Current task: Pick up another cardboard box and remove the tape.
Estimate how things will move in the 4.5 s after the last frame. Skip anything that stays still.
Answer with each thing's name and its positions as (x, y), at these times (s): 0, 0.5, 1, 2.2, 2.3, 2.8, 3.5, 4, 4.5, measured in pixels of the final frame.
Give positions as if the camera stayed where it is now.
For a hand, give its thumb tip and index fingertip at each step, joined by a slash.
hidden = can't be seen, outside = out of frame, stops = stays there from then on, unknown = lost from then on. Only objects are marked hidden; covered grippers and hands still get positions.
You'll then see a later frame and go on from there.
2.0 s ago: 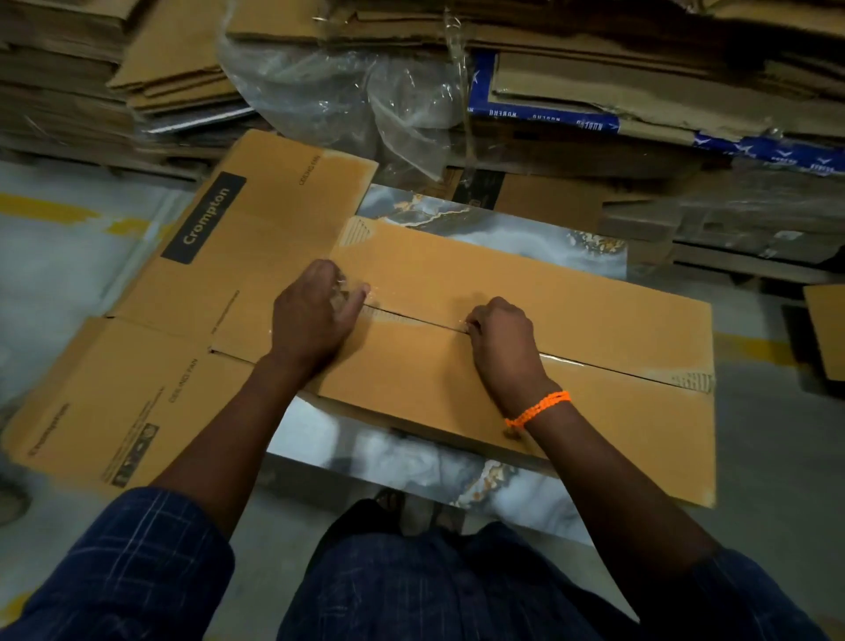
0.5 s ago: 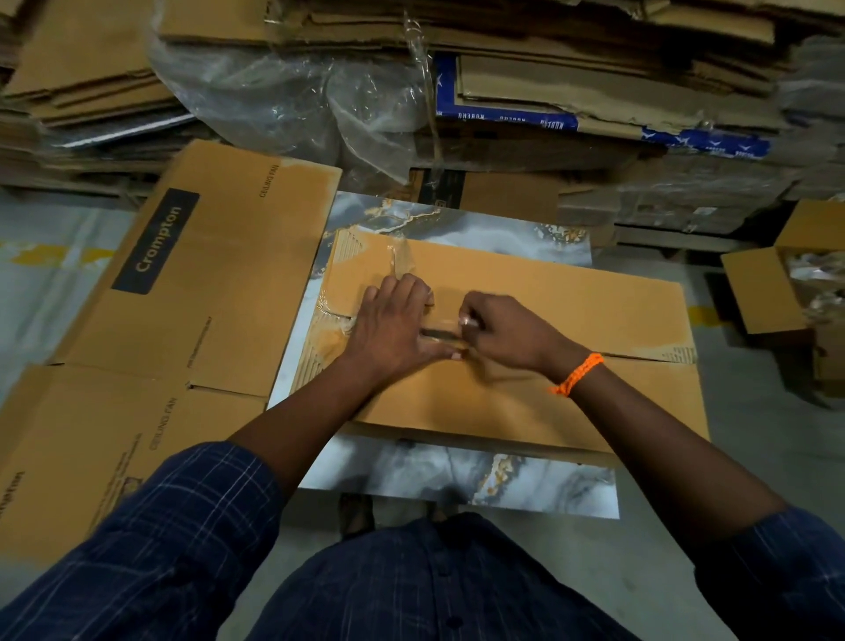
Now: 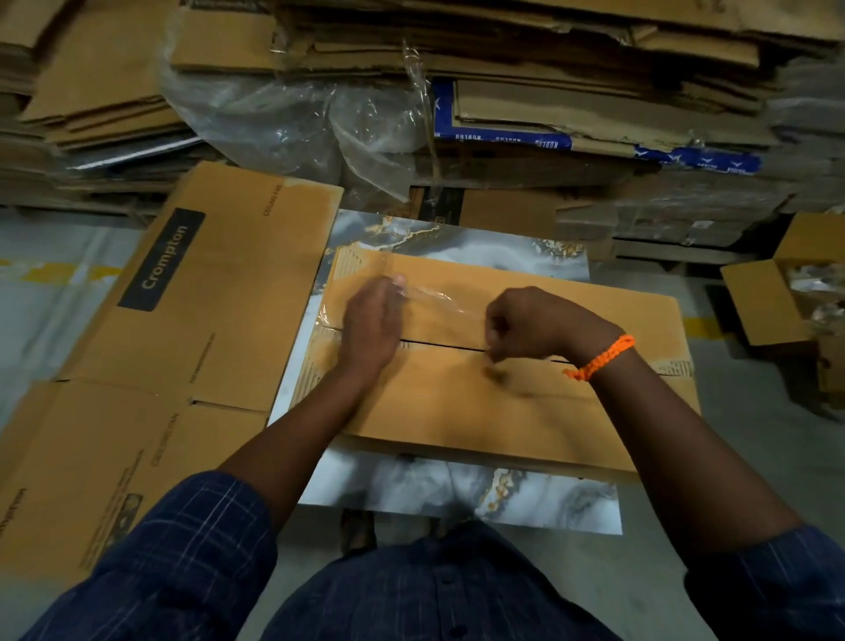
strip of clear packing tape: (420, 291) (328, 263) (220, 265) (412, 280) (434, 290) (494, 356) (780, 406) (765, 373) (704, 319)
left hand: (396, 282)/(402, 301) (296, 244)/(313, 247) (183, 254)/(200, 261) (402, 275)/(395, 273) (397, 258)/(391, 283) (490, 347)/(528, 347) (770, 408)/(783, 386) (724, 402)/(725, 390) (634, 440)/(593, 343)
right hand: (489, 353)/(491, 340) (446, 350)/(446, 330) (389, 360)/(402, 309) (417, 292)/(398, 263) (433, 281)/(411, 277) (490, 350)/(529, 300) (794, 368)/(819, 334) (754, 336)/(733, 379) (732, 348)/(735, 313)

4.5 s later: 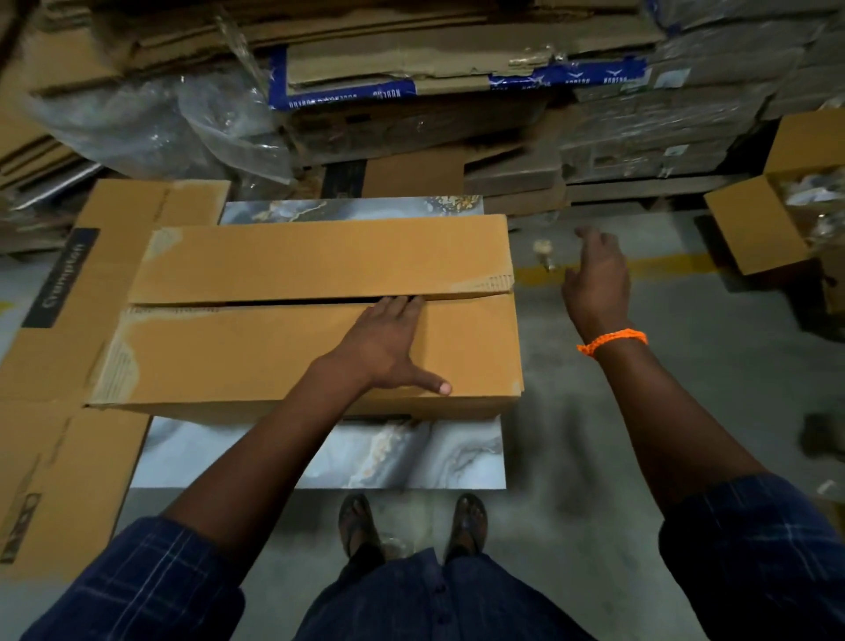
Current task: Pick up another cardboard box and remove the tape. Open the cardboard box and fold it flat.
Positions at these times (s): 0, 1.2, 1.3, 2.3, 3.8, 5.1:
long brown Crompton ceiling fan box: (317, 311) (324, 359) (323, 345) (343, 319) (337, 328) (346, 286)
strip of clear packing tape: (543, 251) (534, 307) (534, 307) hidden hidden hidden
left hand: (447, 389)/(419, 295) (409, 388)/(396, 362) (395, 365)/(380, 349) (173, 258)/(166, 223) (84, 257)/(68, 234) (136, 170)/(144, 162)
right hand: (580, 279)/(581, 239) (409, 379)/(418, 280) (402, 354)/(417, 255) (459, 195)/(457, 160) (151, 318)/(184, 308) (417, 165)/(421, 157)

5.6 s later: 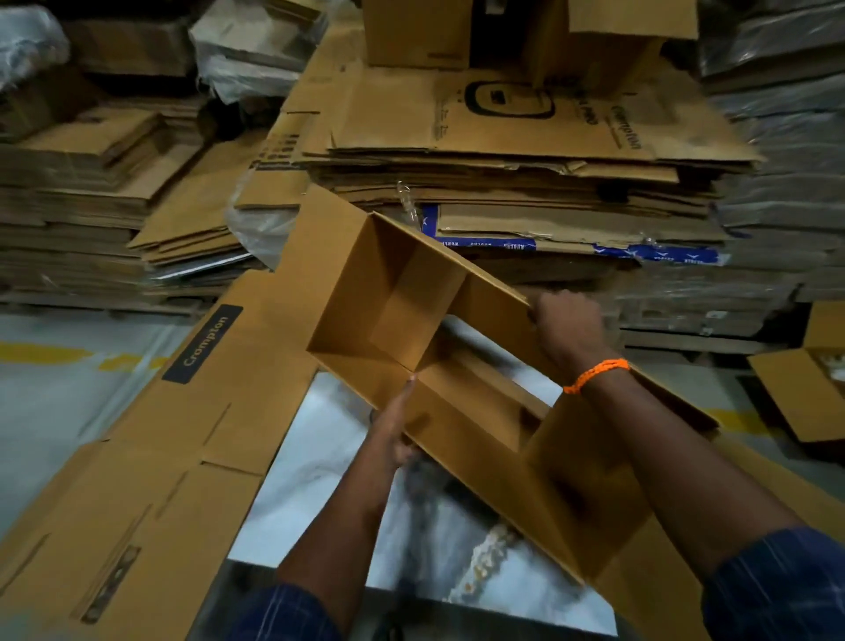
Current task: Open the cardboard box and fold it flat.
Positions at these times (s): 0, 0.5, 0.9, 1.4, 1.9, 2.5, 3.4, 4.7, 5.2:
long brown Crompton ceiling fan box: (495, 397) (523, 402) (549, 391) (526, 363) (538, 287) (527, 360) (480, 390) (319, 526) (341, 534)
left hand: (425, 384)/(416, 401) (425, 422)/(424, 415) (424, 423)/(428, 421) (404, 394)/(405, 392) (419, 374)/(421, 371) (392, 371)/(396, 366) (372, 391)/(403, 393) (183, 498)/(191, 468) (170, 512)/(173, 498)
right hand: (534, 308)/(540, 313) (545, 296)/(536, 290) (461, 374)/(450, 337) (452, 352)/(435, 313) (426, 308)/(421, 267) (466, 323)/(453, 275) (549, 313)/(548, 311) (363, 398)/(374, 393) (391, 508)/(353, 451)

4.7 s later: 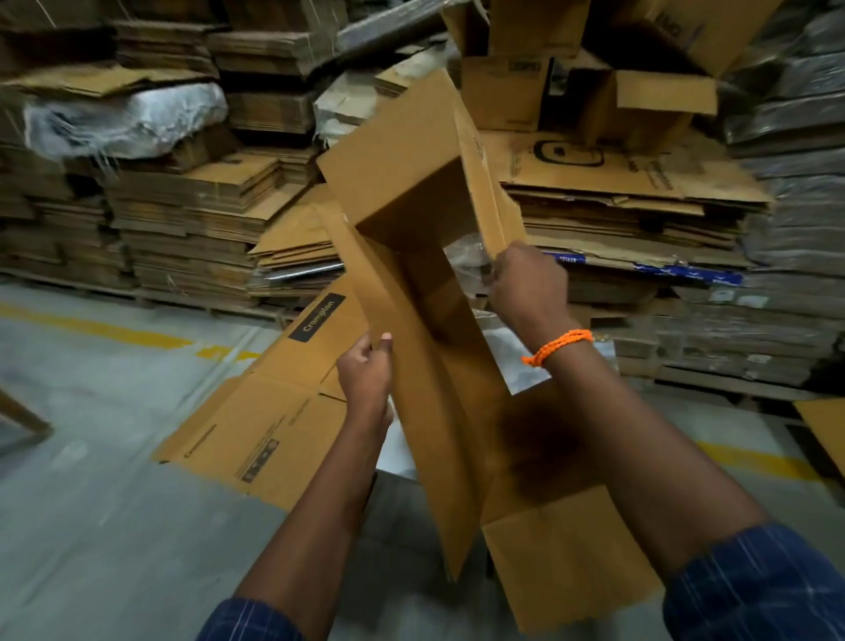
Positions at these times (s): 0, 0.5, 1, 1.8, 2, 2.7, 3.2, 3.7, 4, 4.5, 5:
long brown Crompton ceiling fan box: (462, 357) (459, 388) (483, 329) (514, 335) (501, 331) (380, 328) (253, 351) (293, 333) (310, 354) (302, 357) (292, 362)
left hand: (385, 337)/(383, 329) (356, 365)/(358, 357) (372, 291)/(377, 278) (389, 264)/(395, 255) (398, 251)/(407, 253) (383, 298)/(390, 305) (231, 288)/(247, 290) (232, 258)/(231, 259) (271, 283)/(263, 282) (252, 369)/(244, 336) (225, 366)/(226, 386)
right hand: (502, 273)/(505, 275) (492, 377)/(471, 339) (504, 478)/(512, 464) (645, 335)/(719, 318) (592, 335)/(594, 340) (377, 362)/(382, 359) (353, 378)/(392, 378) (383, 353)/(392, 363) (386, 362)/(390, 370) (356, 382)/(378, 390) (340, 419)/(373, 405)

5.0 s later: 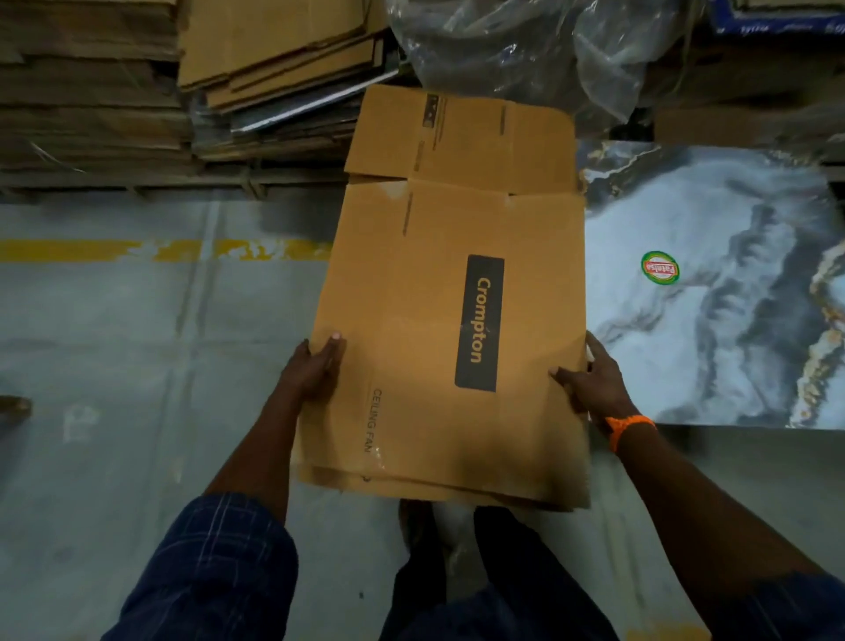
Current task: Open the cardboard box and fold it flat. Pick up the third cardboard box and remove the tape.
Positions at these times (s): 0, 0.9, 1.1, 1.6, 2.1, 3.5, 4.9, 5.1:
long brown Crompton ceiling fan box: (452, 304) (449, 299) (479, 278) (483, 287) (427, 313) stops
flattened brown Crompton carton: (436, 497) (439, 515) (471, 487) (464, 485) (493, 436) stops
left hand: (336, 330)/(321, 343) (346, 365)/(337, 371) (387, 351)/(376, 362) (383, 336)/(358, 346) (614, 347)/(592, 301) outside outside outside
right hand: (550, 370)/(577, 336) (554, 399)/(591, 361) (555, 376)/(602, 338) (570, 400)/(617, 357) (662, 390)/(690, 350) outside outside outside

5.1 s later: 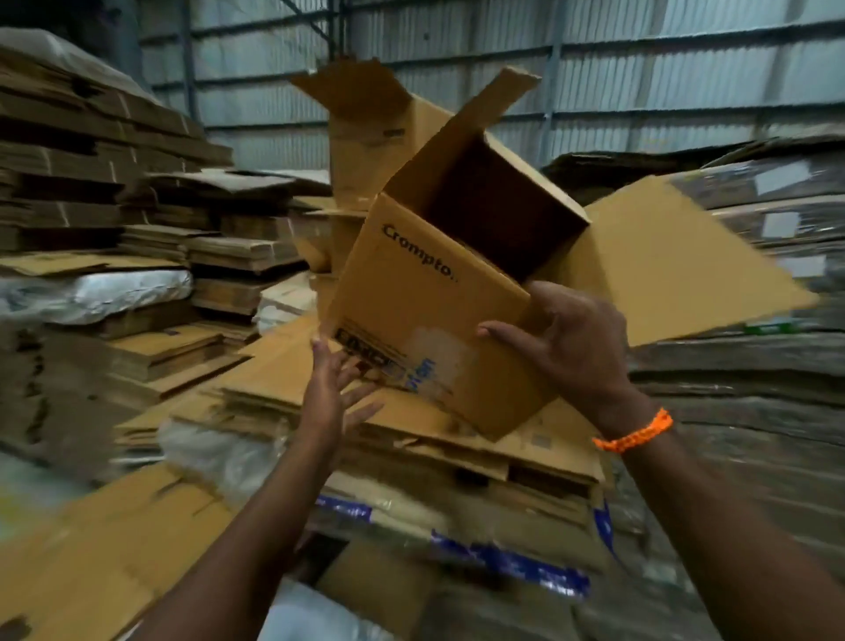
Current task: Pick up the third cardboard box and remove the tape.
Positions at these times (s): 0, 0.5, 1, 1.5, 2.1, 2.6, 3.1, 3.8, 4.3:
brown Crompton box with blue label: (456, 291) (114, 573) outside outside outside outside outside outside outside
left hand: (317, 336)/(350, 347) outside outside outside outside (60, 578)/(88, 571) (97, 573)/(99, 575) (87, 604)/(86, 611) (83, 614)/(76, 617)
right hand: (481, 325)/(524, 319) (331, 639)/(322, 619) outside outside outside (65, 585)/(100, 559) (96, 573)/(138, 542) (97, 579)/(134, 554) (101, 579)/(134, 555)

